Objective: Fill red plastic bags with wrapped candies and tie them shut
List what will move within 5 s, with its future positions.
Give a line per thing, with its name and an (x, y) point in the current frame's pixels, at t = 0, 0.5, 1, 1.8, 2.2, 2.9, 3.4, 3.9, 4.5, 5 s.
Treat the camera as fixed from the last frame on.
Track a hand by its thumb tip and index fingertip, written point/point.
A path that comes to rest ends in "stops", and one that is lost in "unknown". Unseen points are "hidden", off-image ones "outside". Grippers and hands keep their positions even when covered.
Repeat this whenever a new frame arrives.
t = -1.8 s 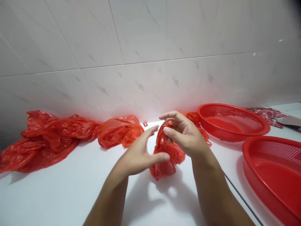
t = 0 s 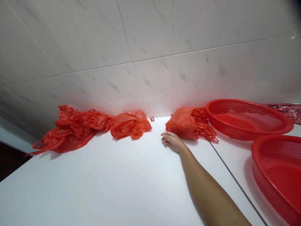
red plastic bag with handles: hidden hidden hidden (153, 143) (157, 140) (156, 139) (155, 135) (152, 135) (155, 135) (149, 137)
right hand: (162, 137)/(163, 135) (162, 137)/(163, 135) (162, 137)/(163, 135) (160, 134)/(161, 130) (162, 134)/(162, 133) (165, 133)/(163, 130) (168, 131)/(166, 129) (138, 154)/(135, 154) (155, 142)/(157, 129) (161, 135)/(163, 128)

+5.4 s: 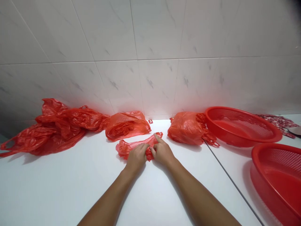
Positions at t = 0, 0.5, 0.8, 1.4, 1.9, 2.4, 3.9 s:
red plastic bag with handles: (139, 148) (143, 145) (144, 142) (150, 146) (155, 145) (148, 148) (173, 174)
left hand: (145, 150)/(149, 151) (148, 153)/(141, 141) (147, 155)/(145, 144) (147, 153)/(143, 153) (149, 151)/(153, 152) (141, 146)/(140, 145) (179, 195)/(170, 164)
right hand: (151, 149)/(154, 155) (156, 142)/(154, 142) (147, 150)/(141, 148) (154, 155)/(156, 139) (151, 158)/(155, 141) (152, 159)/(154, 142) (177, 181)/(179, 163)

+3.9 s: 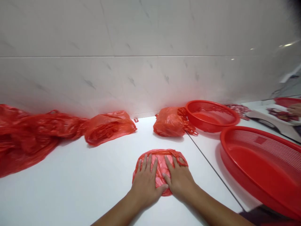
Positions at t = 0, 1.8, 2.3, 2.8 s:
red plastic bag with handles: (160, 168) (156, 161) stops
left hand: (166, 186)/(157, 160) (158, 171)/(151, 152) stops
right hand: (164, 174)/(166, 157) (199, 103)/(200, 104) unknown

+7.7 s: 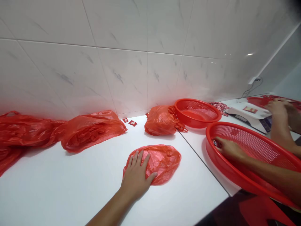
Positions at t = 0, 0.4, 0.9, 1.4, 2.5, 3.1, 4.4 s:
handful of wrapped candies: (217, 144) (243, 118) (161, 143) (153, 148) (161, 140) (159, 144) (160, 152)
left hand: (155, 172)/(149, 154) (156, 171)/(150, 154) (151, 175)/(144, 157) (150, 169)/(155, 162) (165, 189)/(171, 187) (144, 170)/(149, 156) (143, 170)/(149, 153)
right hand: (217, 146)/(214, 141) (238, 115)/(240, 112) (165, 131)/(165, 131) (156, 139)/(155, 141) (162, 135)/(164, 133) (161, 136)/(161, 136) (168, 133)/(170, 134)

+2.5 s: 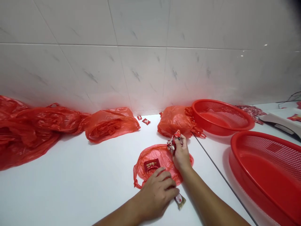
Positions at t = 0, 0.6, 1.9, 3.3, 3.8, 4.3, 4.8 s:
handful of wrapped candies: (174, 143) (172, 147) (172, 156) (158, 160) (160, 161) stops
left hand: (175, 197)/(181, 196) (153, 170)/(160, 157) (152, 170)/(160, 154) (148, 165)/(150, 149) (141, 158)/(143, 158) (140, 155)/(139, 142) (134, 148)/(129, 144)
right hand: (175, 137)/(177, 135) (174, 138)/(174, 138) (183, 136)/(185, 138) (163, 155)/(159, 149) (175, 154)/(170, 145) (178, 141)/(176, 138) (176, 151)/(176, 136)

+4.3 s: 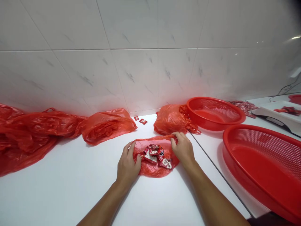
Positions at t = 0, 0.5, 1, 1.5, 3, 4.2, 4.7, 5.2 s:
red plastic bag with handles: (155, 157) (151, 158) (153, 159) (153, 158) (147, 165) (144, 160) (147, 144) (165, 171)
handful of wrapped candies: (156, 156) (156, 156) (156, 156) (156, 156) (145, 163) (140, 160) (147, 156) hidden
left hand: (137, 154)/(136, 142) (130, 147)/(126, 144) (132, 149)/(128, 150) (124, 150)/(123, 145) (130, 175)/(103, 160) (128, 174)/(105, 155) (122, 113)/(117, 100) (143, 130)/(155, 115)
right hand: (174, 138)/(171, 135) (172, 148)/(171, 134) (175, 139)/(174, 135) (176, 158)/(175, 155) (175, 150)/(185, 128) (166, 133)/(164, 116) (168, 113)/(165, 99) unknown

